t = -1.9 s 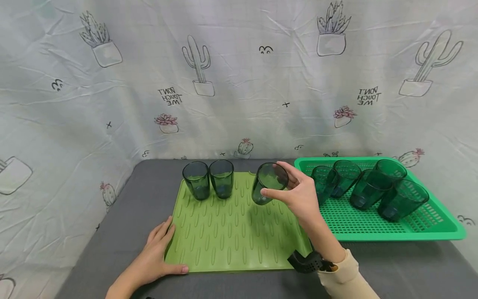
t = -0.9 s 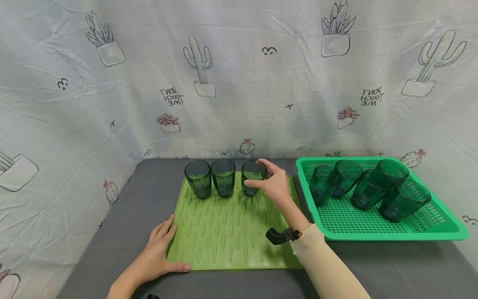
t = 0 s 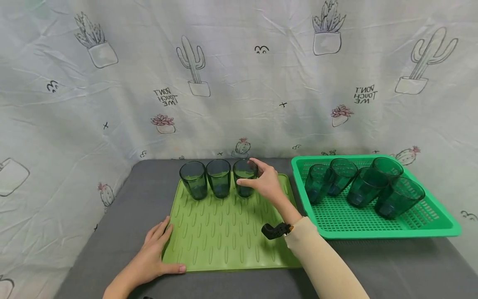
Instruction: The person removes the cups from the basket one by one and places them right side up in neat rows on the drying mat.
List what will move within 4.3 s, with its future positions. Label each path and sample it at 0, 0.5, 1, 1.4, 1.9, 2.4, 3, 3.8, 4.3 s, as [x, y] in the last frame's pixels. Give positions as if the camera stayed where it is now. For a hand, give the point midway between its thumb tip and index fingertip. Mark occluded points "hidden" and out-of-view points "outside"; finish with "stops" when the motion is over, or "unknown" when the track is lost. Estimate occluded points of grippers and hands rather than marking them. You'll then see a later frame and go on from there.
right hand: [241, 169] [242, 168] [242, 169] [242, 169] [242, 169] [241, 169] [242, 169] [250, 173] [304, 193]

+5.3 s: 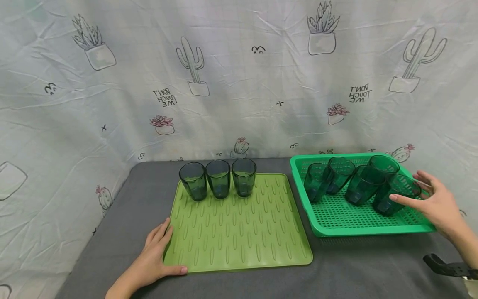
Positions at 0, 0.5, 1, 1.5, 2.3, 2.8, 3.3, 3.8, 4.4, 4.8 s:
dark green glass cup: [397, 194] [395, 196] [395, 196] [395, 195] [395, 196] [396, 196] [396, 196] [399, 194] [377, 178] [331, 167]
right hand: [407, 182] [401, 186] [401, 185] [402, 185] [401, 185] [401, 185] [402, 185] [404, 183] [379, 171] [334, 158]

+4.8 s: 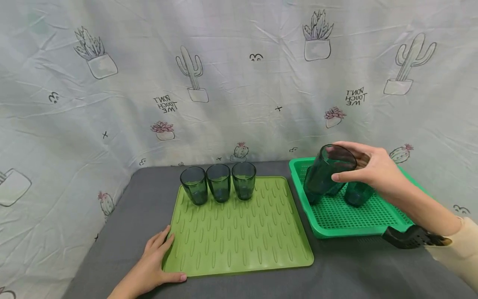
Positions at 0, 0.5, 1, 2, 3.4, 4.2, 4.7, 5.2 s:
dark green glass cup: [329, 170] [281, 169] [272, 173] [267, 177] stops
right hand: [332, 161] [278, 158] [268, 163] [263, 170] [265, 170] [267, 159] [276, 144] [329, 146]

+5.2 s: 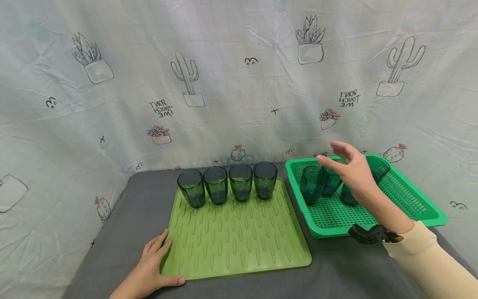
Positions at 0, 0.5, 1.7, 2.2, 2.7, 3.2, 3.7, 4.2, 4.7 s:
dark green glass cup: [350, 194] [350, 194] [357, 186] [356, 186] [357, 188] [357, 188] [362, 190] [366, 186] [354, 181]
right hand: [325, 149] [367, 157] [366, 177] [364, 177] [364, 178] [362, 178] [366, 180] [370, 174] [357, 173]

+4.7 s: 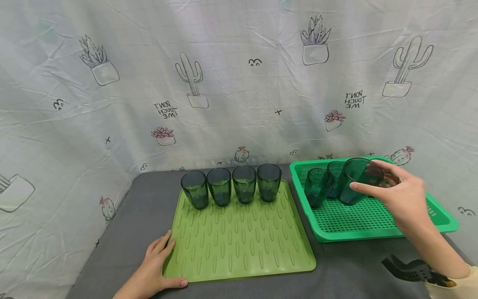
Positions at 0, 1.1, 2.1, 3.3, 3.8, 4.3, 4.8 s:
dark green glass cup: [359, 181] [254, 202] [195, 221] stops
right hand: [363, 174] [253, 194] [191, 213] [188, 213] [189, 213] [193, 212] [202, 205]

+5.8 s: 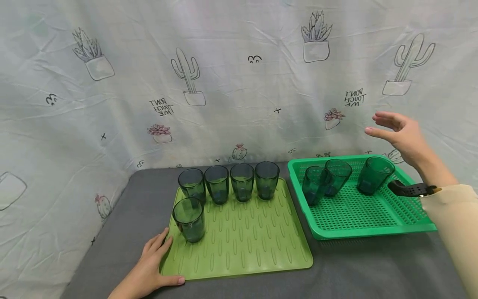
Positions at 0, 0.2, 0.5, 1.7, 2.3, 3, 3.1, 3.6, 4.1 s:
right hand: [370, 122] [377, 134] [380, 149] [369, 167] stops

